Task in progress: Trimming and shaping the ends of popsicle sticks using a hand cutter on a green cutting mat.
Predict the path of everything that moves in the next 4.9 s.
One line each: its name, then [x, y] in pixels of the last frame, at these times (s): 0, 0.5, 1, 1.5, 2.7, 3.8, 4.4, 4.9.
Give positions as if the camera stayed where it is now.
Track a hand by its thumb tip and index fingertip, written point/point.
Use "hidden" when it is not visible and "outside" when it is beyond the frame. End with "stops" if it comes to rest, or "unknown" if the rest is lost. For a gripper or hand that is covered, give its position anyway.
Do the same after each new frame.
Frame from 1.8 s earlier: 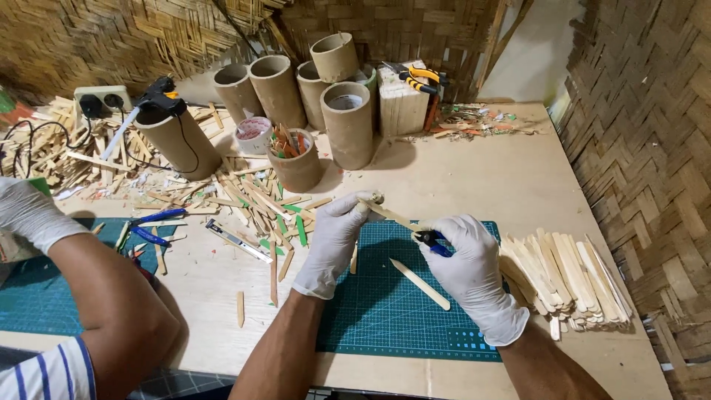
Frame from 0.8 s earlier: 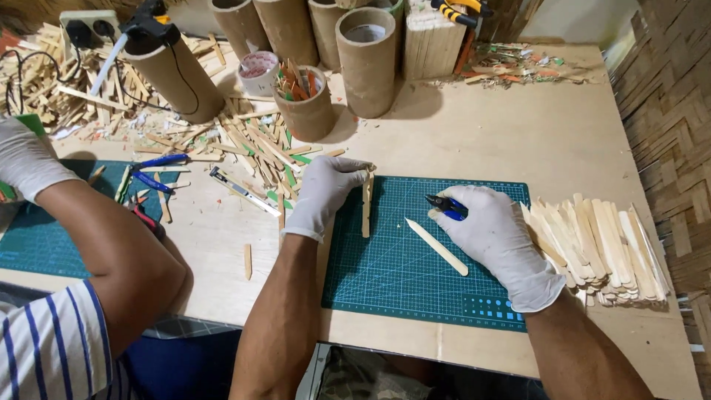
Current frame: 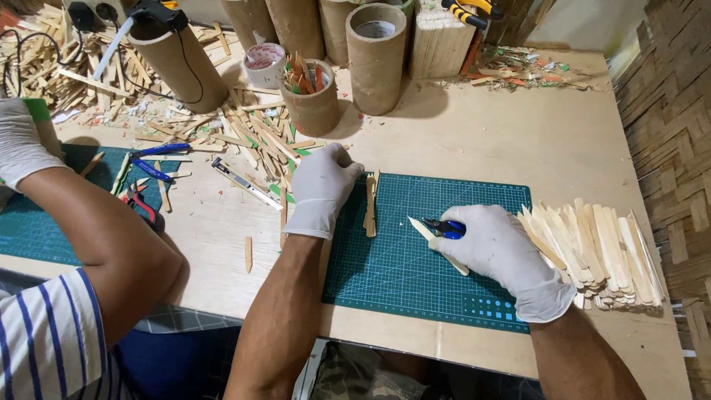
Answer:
blue-handled hand cutter: [447, 229] [449, 230] [459, 219] [452, 227] [458, 200] [452, 204] [492, 184] [476, 198]
notched popsicle stick: [370, 207] [367, 205] [353, 196] stops
pointed, trimmed popsicle stick: [374, 198] [366, 180] [359, 162] [398, 193] [426, 182] [429, 191] [432, 201] [444, 191]
pointed popsicle stick: [438, 246] [439, 243] [441, 243] [443, 231] [438, 184] hidden [466, 233] [466, 233]
left hand: [360, 168]/[351, 163] [375, 197]/[370, 191] [357, 169]/[354, 168] [408, 183]/[407, 184] [432, 190]/[435, 179] [435, 199]/[435, 184] [442, 200]/[444, 191] [446, 207]/[449, 199]
right hand: [432, 243]/[436, 226] [438, 248]/[438, 239] [445, 230]/[442, 223] [449, 238]/[443, 228] [430, 198]/[440, 188] [424, 200]/[430, 188] [458, 181]/[460, 180] [441, 192]/[446, 188]

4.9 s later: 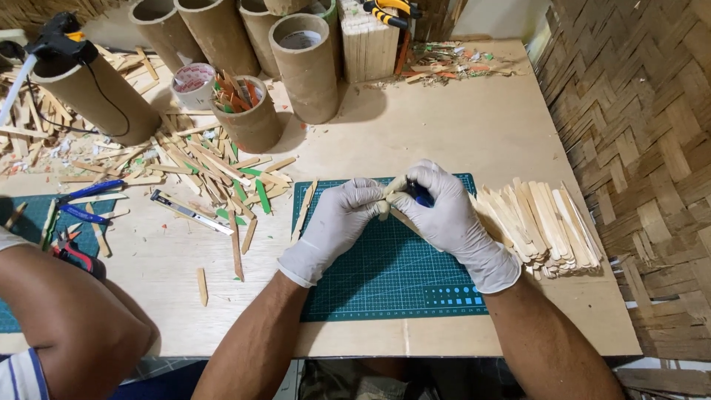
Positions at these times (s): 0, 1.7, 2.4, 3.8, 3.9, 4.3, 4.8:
blue-handled hand cutter: [420, 194] [401, 335] [399, 202] [402, 197] [401, 196] stops
pointed, trimmed popsicle stick: [391, 191] [339, 159] [360, 183] [359, 180] [359, 179] [351, 178] [347, 175]
left hand: [395, 207]/[397, 198] [352, 165]/[355, 171] [376, 187]/[370, 197] [352, 166]/[341, 151] [346, 162]/[337, 150] [334, 161]/[325, 148] [336, 158]/[327, 138]
right hand: [386, 193]/[390, 189] outside/[351, 385] [374, 211]/[387, 220] [386, 200]/[385, 191] [383, 199]/[385, 191] [376, 200]/[380, 192] [374, 200]/[380, 192]

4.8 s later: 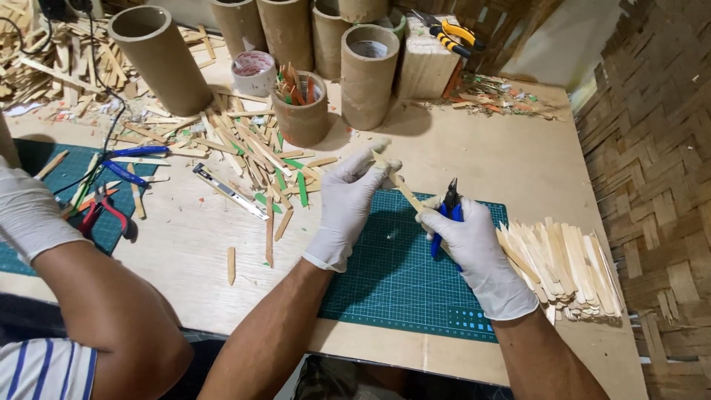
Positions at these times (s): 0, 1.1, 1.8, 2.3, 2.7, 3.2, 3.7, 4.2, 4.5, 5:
blue-handled hand cutter: [449, 210] [449, 209] [446, 211] [492, 192] [496, 192] [493, 190] [513, 188] [505, 189] [497, 190] [481, 196]
pointed, trimmed popsicle stick: [398, 182] [403, 180] [405, 175] [446, 199] [455, 205] [452, 202] [460, 213] [455, 216] [450, 212] [444, 204]
left hand: [395, 164]/[388, 144] [403, 165]/[391, 143] [431, 187]/[429, 177] [447, 219]/[450, 223] [451, 223]/[452, 237] [440, 225]/[445, 224] [443, 233]/[451, 237] [441, 235]/[449, 240] [445, 222]/[452, 199] [433, 215]/[441, 215]
right hand: [416, 211]/[422, 204] [417, 212]/[421, 206] [416, 212]/[422, 215] [456, 188]/[459, 182] [452, 192]/[460, 192] [449, 195]/[459, 193] [466, 191]/[481, 198] [462, 195]/[476, 197] [455, 186]/[469, 190] [443, 196]/[450, 200]

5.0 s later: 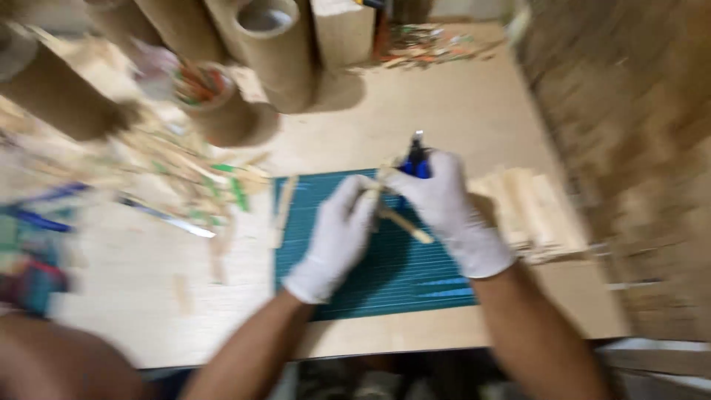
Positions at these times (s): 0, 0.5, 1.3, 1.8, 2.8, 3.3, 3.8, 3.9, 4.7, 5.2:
blue-handled hand cutter: [416, 162] [410, 170] [397, 167] [419, 152] [395, 167] [375, 189] stops
pointed, trimmed popsicle stick: [380, 180] [332, 159] [346, 160] [374, 175] [350, 165] stops
left hand: [371, 193]/[380, 192] [336, 162]/[335, 170] [342, 169]/[346, 174] [367, 183]/[370, 192] [347, 175]/[349, 186] [338, 170]/[340, 181] [340, 172]/[341, 182] [340, 172]/[342, 183] stops
right hand: [377, 171]/[385, 174] [409, 144]/[379, 150] [364, 170]/[367, 169] [382, 155]/[389, 165] [365, 167]/[368, 185] [356, 189]/[358, 190] [359, 190]/[359, 185] [358, 190]/[359, 184] [360, 188]/[368, 205] [366, 189]/[372, 208]

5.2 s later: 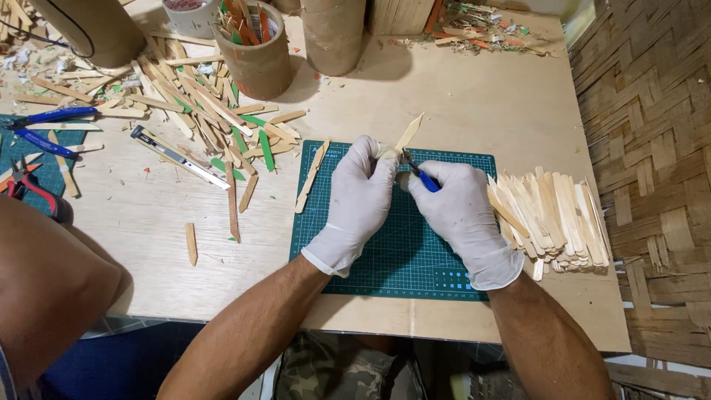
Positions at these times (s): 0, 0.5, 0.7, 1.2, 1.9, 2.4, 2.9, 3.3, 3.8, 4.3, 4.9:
blue-handled hand cutter: [423, 177] [423, 176] [422, 172] [462, 145] [508, 133] [469, 143] [427, 173] stops
pointed, trimmed popsicle stick: [402, 141] [403, 138] [402, 134] [425, 155] [448, 150] [421, 114] stops
left hand: [394, 154]/[394, 166] [395, 152]/[394, 163] [394, 147]/[395, 159] [417, 160]/[422, 169] [423, 172]/[430, 174] [398, 146]/[402, 163] [395, 145]/[399, 159] [397, 150]/[401, 160] [398, 150]/[402, 160] [397, 150]/[403, 157] [396, 152]/[399, 162]
right hand: [411, 171]/[415, 192] [411, 170]/[418, 194] [410, 168]/[415, 177] [419, 148]/[430, 161] [462, 127]/[471, 139] [431, 140]/[431, 163] [408, 168]/[407, 159] [407, 167]/[407, 163] [406, 167]/[404, 163] [407, 169]/[405, 159] [408, 164]/[418, 192]

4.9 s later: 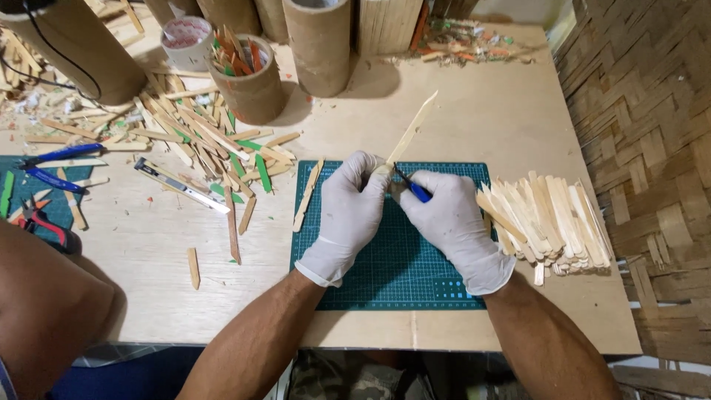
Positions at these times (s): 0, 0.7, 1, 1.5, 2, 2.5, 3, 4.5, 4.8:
blue-handled hand cutter: [414, 188] [415, 188] [414, 187] [447, 163] [499, 139] [471, 154] [446, 160] [471, 153] [482, 151]
pointed, trimmed popsicle stick: [409, 132] [411, 132] [409, 129] [407, 127] [434, 162] [401, 160] [363, 135] [422, 165] [429, 160]
left hand: [386, 168]/[389, 177] [389, 167]/[392, 175] [386, 166]/[389, 174] [388, 164]/[393, 176] [404, 181]/[405, 187] [431, 170]/[421, 156] [384, 145]/[387, 158] [415, 187]/[415, 175] [412, 178]/[416, 178]
right hand: [399, 178]/[411, 205] [401, 179]/[414, 208] [401, 176]/[417, 210] [413, 165]/[416, 167] [459, 136]/[467, 143] [443, 141]/[443, 146] [404, 152]/[415, 169] [432, 153]/[439, 163] [440, 147]/[448, 153]

